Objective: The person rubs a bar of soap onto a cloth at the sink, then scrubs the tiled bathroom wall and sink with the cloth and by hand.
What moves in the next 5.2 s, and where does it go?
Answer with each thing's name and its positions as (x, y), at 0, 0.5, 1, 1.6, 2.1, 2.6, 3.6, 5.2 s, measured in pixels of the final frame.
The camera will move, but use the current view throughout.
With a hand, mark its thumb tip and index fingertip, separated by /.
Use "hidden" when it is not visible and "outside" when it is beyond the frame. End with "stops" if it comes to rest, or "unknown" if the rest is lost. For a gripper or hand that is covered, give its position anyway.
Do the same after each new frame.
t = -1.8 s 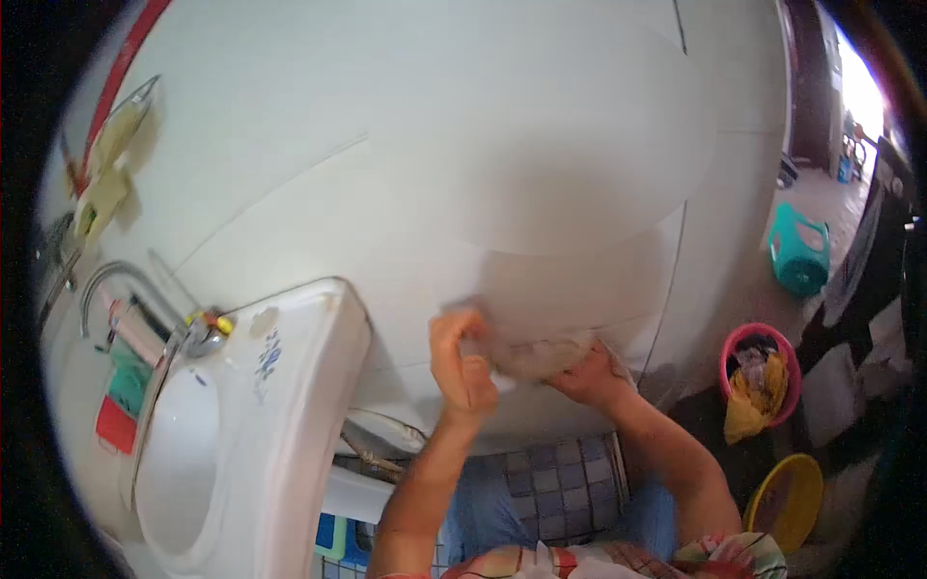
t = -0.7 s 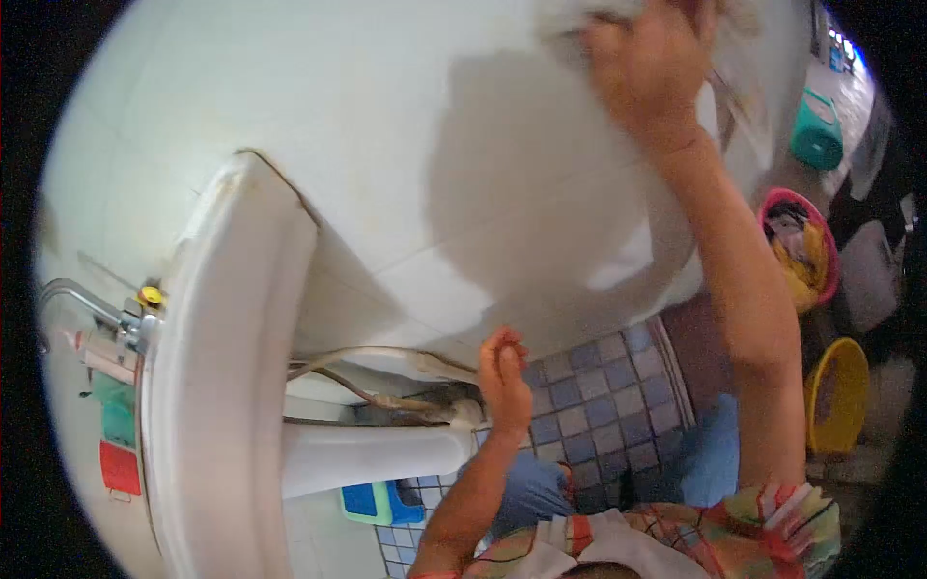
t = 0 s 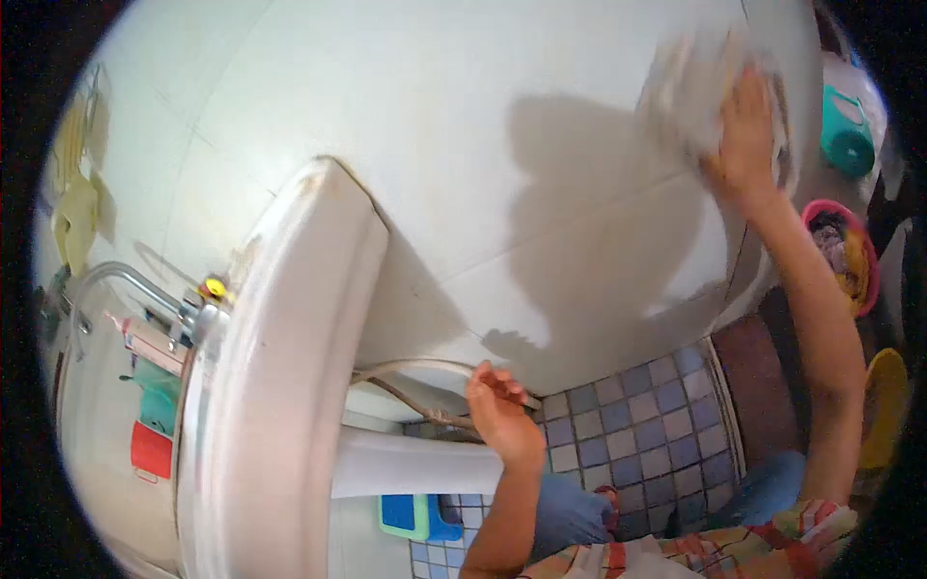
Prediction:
grey cleaning cloth: (717, 113) (690, 269) (674, 74) (366, 218) (371, 219) (405, 221) (352, 231) (273, 287)
left hand: (474, 386)/(485, 365) (541, 374)/(548, 352) (560, 348)/(563, 333) (531, 373)/(536, 366) (532, 376)/(520, 368) (539, 368)/(532, 363) (510, 370)/(511, 356) (500, 384)/(497, 371)
right hand: (697, 125)/(704, 75) (658, 280)/(680, 248) (639, 113)/(636, 77) (348, 267)/(326, 230) (380, 279)/(344, 235) (392, 295)/(363, 241) (370, 260)/(332, 222) (267, 335)/(246, 292)

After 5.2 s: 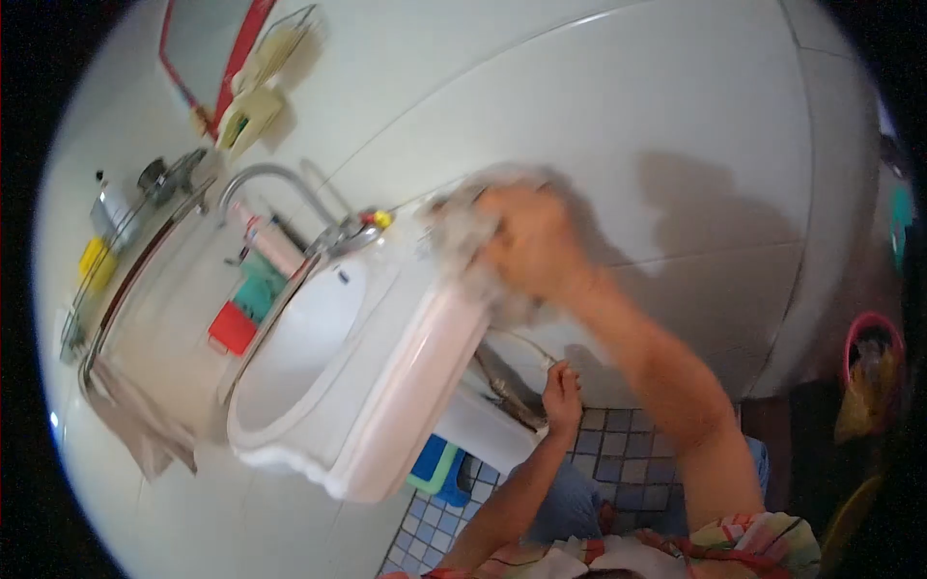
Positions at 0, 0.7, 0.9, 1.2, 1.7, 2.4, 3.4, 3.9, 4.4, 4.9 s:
grey cleaning cloth: (482, 236) (485, 214) (419, 333) (486, 220) (483, 241) (442, 269) (540, 218) (489, 368) (391, 418) (506, 292)
left hand: (569, 370)/(569, 360) (570, 370)/(569, 361) (585, 379)/(578, 362) (568, 370)/(567, 361) (575, 370)/(578, 362) (575, 369)/(577, 361) (573, 369)/(568, 362) (574, 385)/(556, 368) (571, 371)/(548, 360) (573, 373)/(574, 366)
right hand: (465, 262)/(462, 232) (486, 227)/(486, 208) (426, 361)/(425, 343) (479, 240)/(482, 218) (479, 254)/(486, 232) (450, 279)/(444, 253) (523, 248)/(516, 217) (461, 384)/(459, 354) (382, 433)/(358, 400) (548, 279)/(531, 255)

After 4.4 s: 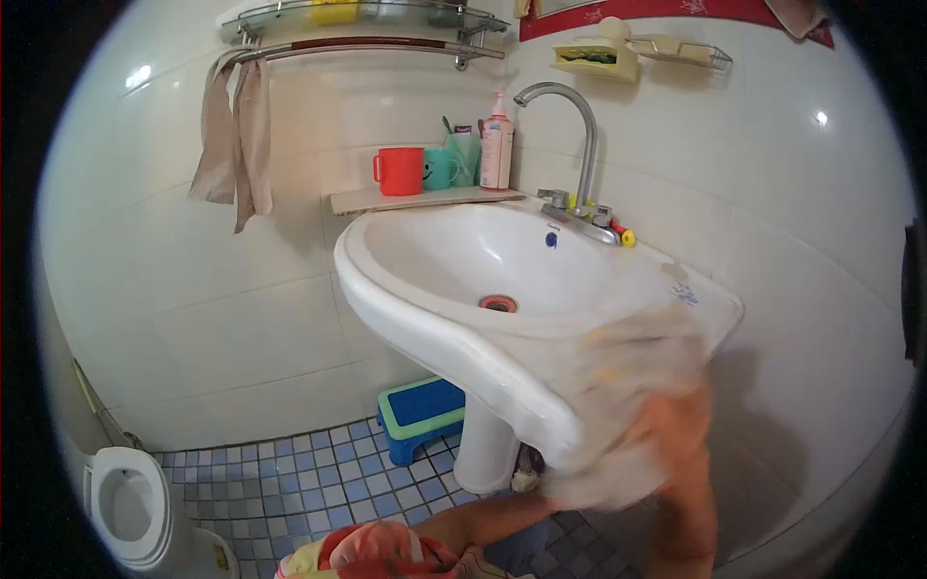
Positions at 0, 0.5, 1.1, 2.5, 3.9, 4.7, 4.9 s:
grey cleaning cloth: (626, 405) (675, 375) (748, 408) (738, 557) (753, 546) (794, 527) (791, 541)
left hand: (607, 455)/(601, 432) (609, 458)/(610, 453) (637, 467)/(639, 459) (651, 479)/(656, 475) (751, 525)/(751, 540) (784, 536)/(796, 529) (792, 536)/(800, 525)
right hand: (602, 409)/(609, 371) (706, 393)/(704, 367) (727, 416)/(745, 405) (719, 539)/(732, 545) (768, 549)/(763, 539) (758, 537)/(756, 533) (764, 541)/(764, 531)

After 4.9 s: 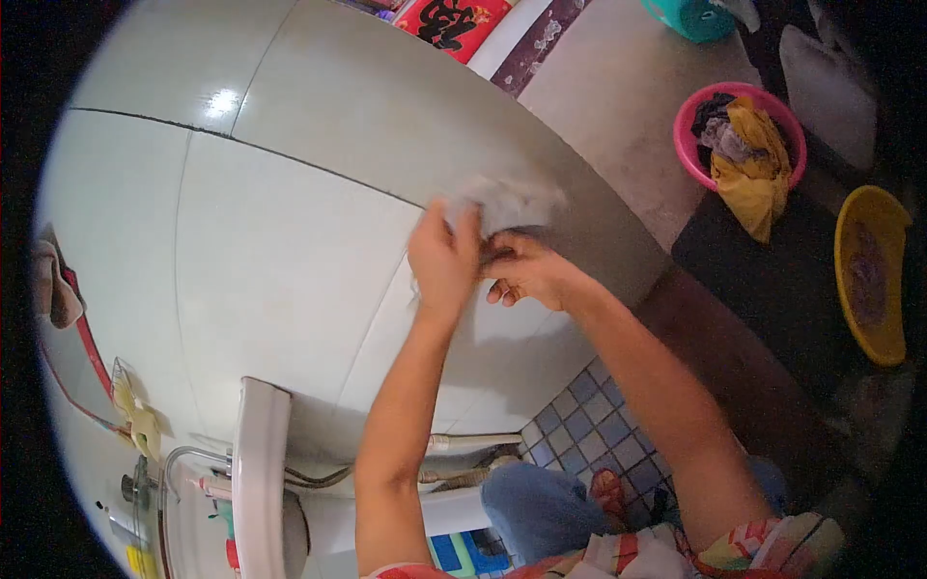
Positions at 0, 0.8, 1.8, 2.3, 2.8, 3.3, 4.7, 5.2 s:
grey cleaning cloth: (492, 210) (405, 272) (428, 151) (305, 111) (497, 247) (385, 171) (221, 227) (222, 230)
left hand: (478, 217)/(464, 207) (363, 254)/(358, 245) (444, 163)/(445, 153) (333, 101)/(335, 79) (515, 257)/(512, 248) (392, 185)/(389, 177) (230, 244)/(212, 226) (225, 250)/(211, 226)
right hand: (483, 271)/(482, 264) (484, 264)/(481, 231) (578, 148)/(569, 150) (622, 127)/(610, 127) (619, 129)/(610, 130) (579, 150)/(572, 152) (411, 203)/(383, 178) (393, 212)/(361, 189)

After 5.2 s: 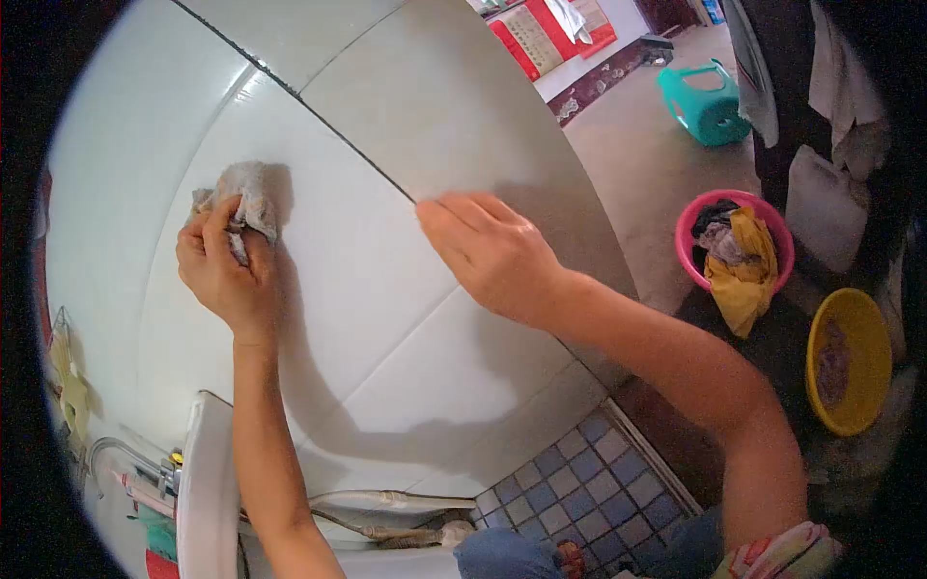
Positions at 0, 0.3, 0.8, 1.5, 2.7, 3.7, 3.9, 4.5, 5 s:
right hand: (456, 255)/(430, 219) (461, 244)/(447, 216) (454, 204)/(471, 194) (460, 200)/(472, 194) (461, 201)/(471, 192) (459, 202)/(471, 196) (457, 203)/(473, 196) (453, 181)/(447, 164) (481, 240)/(466, 207)

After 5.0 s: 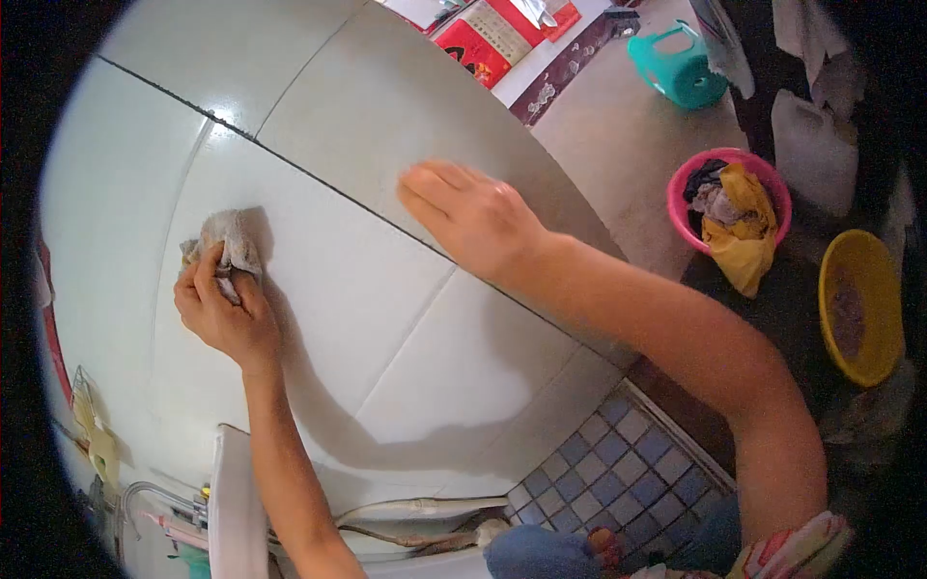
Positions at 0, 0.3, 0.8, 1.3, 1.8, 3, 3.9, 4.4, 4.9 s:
grey cleaning cloth: (227, 248) (232, 246) (234, 187) (566, 339) (424, 177) (300, 89) (425, 305) (630, 405) (655, 439)
left hand: (228, 272)/(216, 240) (231, 274)/(220, 242) (219, 210)/(210, 179) (563, 346)/(569, 324) (452, 224)/(446, 189) (328, 112)/(312, 75) (448, 316)/(442, 290) (605, 369)/(611, 351) (642, 412)/(645, 390)
right hand: (453, 243)/(432, 213) (527, 285)/(505, 261) (542, 354)/(533, 338) (552, 414)/(554, 400) (575, 318)/(570, 307) (668, 218)/(661, 208) (644, 261)/(639, 256) (631, 382)/(634, 361) (666, 432)/(666, 421)

